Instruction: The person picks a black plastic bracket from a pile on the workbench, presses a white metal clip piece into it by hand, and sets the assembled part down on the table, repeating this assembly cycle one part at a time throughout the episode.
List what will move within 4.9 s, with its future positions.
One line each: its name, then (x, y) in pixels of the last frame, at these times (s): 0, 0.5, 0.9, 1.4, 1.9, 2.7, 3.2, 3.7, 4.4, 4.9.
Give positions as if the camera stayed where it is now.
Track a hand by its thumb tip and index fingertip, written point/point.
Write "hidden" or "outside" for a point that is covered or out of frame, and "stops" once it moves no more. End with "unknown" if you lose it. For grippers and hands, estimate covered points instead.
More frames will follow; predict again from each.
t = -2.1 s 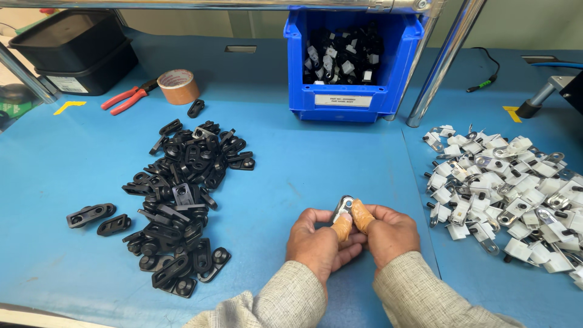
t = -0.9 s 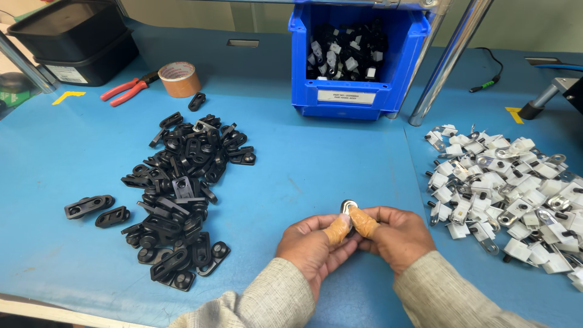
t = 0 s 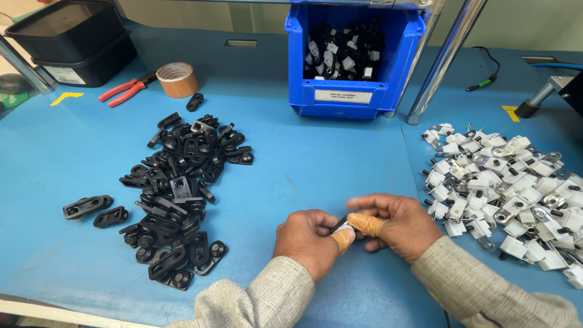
black bracket with white metal clip fitted: (344, 228) (347, 226) (345, 224) (343, 219) (340, 216) (340, 214) (345, 216) hidden hidden hidden
black plastic bracket: (240, 159) (240, 159) (240, 159) (240, 159) (240, 159) (240, 159) (240, 159) (240, 159) (243, 155) (312, 208)
left hand: (349, 235)/(337, 229) (353, 235)/(337, 227) (347, 233)/(337, 231) (346, 225)/(339, 230) (345, 220)/(336, 225) (340, 213)/(338, 221) (341, 226)/(339, 213) (300, 206)/(296, 207) (246, 164)/(248, 144) (304, 206)/(305, 183)
right hand: (356, 219)/(352, 210) (364, 208)/(352, 212) (359, 197)/(351, 212) (366, 213)/(354, 205) (358, 213)/(350, 211) (361, 214)/(357, 194) (366, 210)/(357, 206) (383, 106)/(380, 100) (366, 239)/(363, 229) (427, 221)/(431, 202)

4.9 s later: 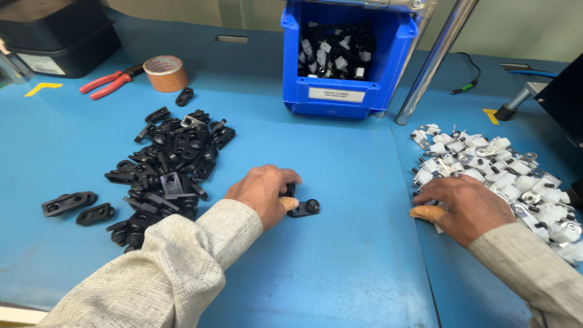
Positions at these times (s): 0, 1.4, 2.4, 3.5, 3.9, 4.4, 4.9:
black plastic bracket: (290, 190) (284, 221) (288, 229) (319, 234) (322, 235) (329, 230) (330, 234)
white metal clip: hidden (347, 190) (354, 200) (334, 230) (330, 228) (334, 219) (333, 220)
left hand: (295, 204)/(296, 181) (281, 219)/(274, 198) (286, 225)/(274, 223) (316, 226)/(317, 236) (318, 223)/(317, 231) (340, 236)/(319, 244) (324, 228)/(319, 233)
right hand: (414, 219)/(417, 200) (352, 192)/(337, 177) (353, 210)/(358, 193) (347, 242)/(334, 219) (333, 237)/(330, 219) (336, 222)/(328, 209) (336, 228)/(328, 209)

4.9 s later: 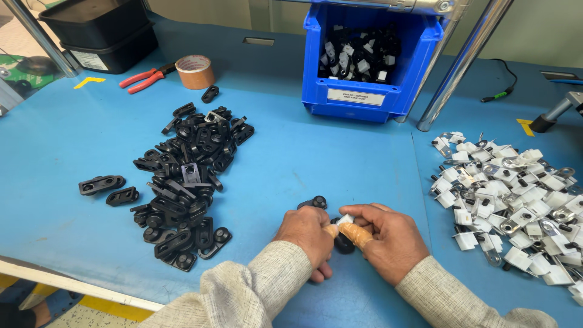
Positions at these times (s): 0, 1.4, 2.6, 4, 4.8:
black plastic bracket: (342, 237) (339, 226) (343, 243) (342, 237) (351, 247)
white metal clip: (345, 222) (350, 220) (342, 239) (343, 234) (350, 242)
left hand: (335, 230)/(330, 235) (345, 239)/(342, 215) (348, 249)/(342, 228) (349, 247)/(343, 223) (353, 254)/(347, 228)
right hand: (348, 231)/(341, 212) (354, 230)/(351, 214) (356, 233)/(351, 234) (364, 252)/(355, 246) (367, 248)/(354, 217)

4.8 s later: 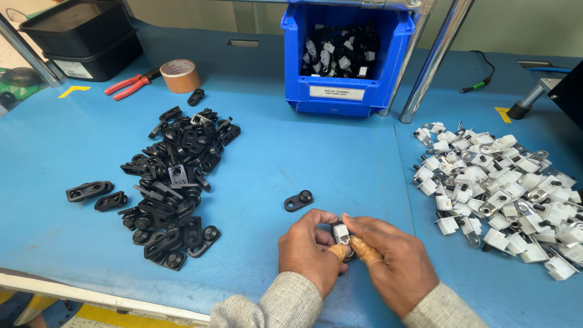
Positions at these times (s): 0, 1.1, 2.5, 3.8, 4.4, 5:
black plastic bracket: (343, 241) (344, 232) (353, 225) (349, 222) (358, 235) (356, 236)
white metal clip: (342, 236) (343, 232) (356, 225) (350, 221) (362, 235) (360, 237)
left hand: (345, 247)/(338, 223) (351, 235)/(344, 224) (358, 225)/(350, 236) (350, 221)/(349, 227) (363, 237)/(353, 243) (364, 237)/(353, 242)
right hand: (358, 241)/(344, 211) (365, 229)/(351, 219) (363, 222)/(357, 221) (368, 239)/(360, 227) (368, 220)/(362, 220) (367, 217)/(363, 224)

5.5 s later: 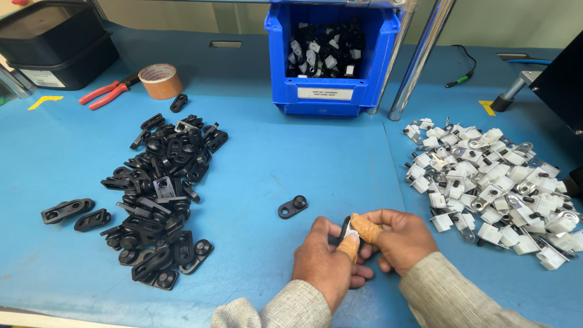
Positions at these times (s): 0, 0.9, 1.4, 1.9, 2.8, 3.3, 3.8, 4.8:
white metal clip: (352, 232) (346, 222) (354, 224) (347, 231) hidden hidden hidden hidden
black plastic bracket: (292, 207) (292, 207) (292, 207) (292, 207) (307, 194) (317, 216) (320, 224) (326, 233)
white metal clip: (442, 222) (442, 222) (442, 222) (442, 222) (445, 221) (442, 217) (389, 231) (371, 214)
left hand: (353, 233)/(345, 237) (348, 223)/(342, 232) (358, 234)/(346, 222) (346, 250)/(335, 232) (317, 204)/(306, 197) (315, 215)/(314, 203) (316, 222)/(311, 209) (319, 224)/(308, 224)
right hand: (360, 221)/(357, 224) (363, 246)/(350, 224) (369, 221)/(361, 208) (364, 231)/(356, 225) (442, 234)/(445, 203) (436, 234)/(437, 201) (392, 229)/(394, 210) (371, 220)/(372, 198)

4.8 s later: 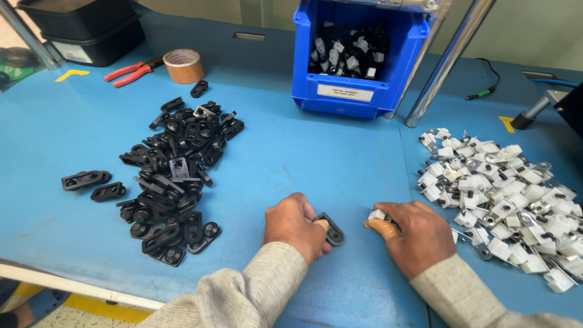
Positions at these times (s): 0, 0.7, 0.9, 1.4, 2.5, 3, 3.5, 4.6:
white metal clip: (377, 217) (351, 222) (349, 222) (344, 226) (340, 214) stops
left hand: (323, 222)/(313, 220) (331, 231)/(324, 230) (338, 224)/(330, 232) (329, 223)/(330, 233) (350, 236)/(325, 244) (349, 232)/(330, 245) (323, 221)/(328, 229) (343, 236)/(328, 206)
right hand: (375, 223)/(378, 202) (362, 236)/(353, 205) (360, 233)/(352, 210) (352, 237)/(346, 218) (349, 228)/(334, 203) (343, 222)/(331, 206) (341, 218)/(334, 203) (343, 218)/(337, 207)

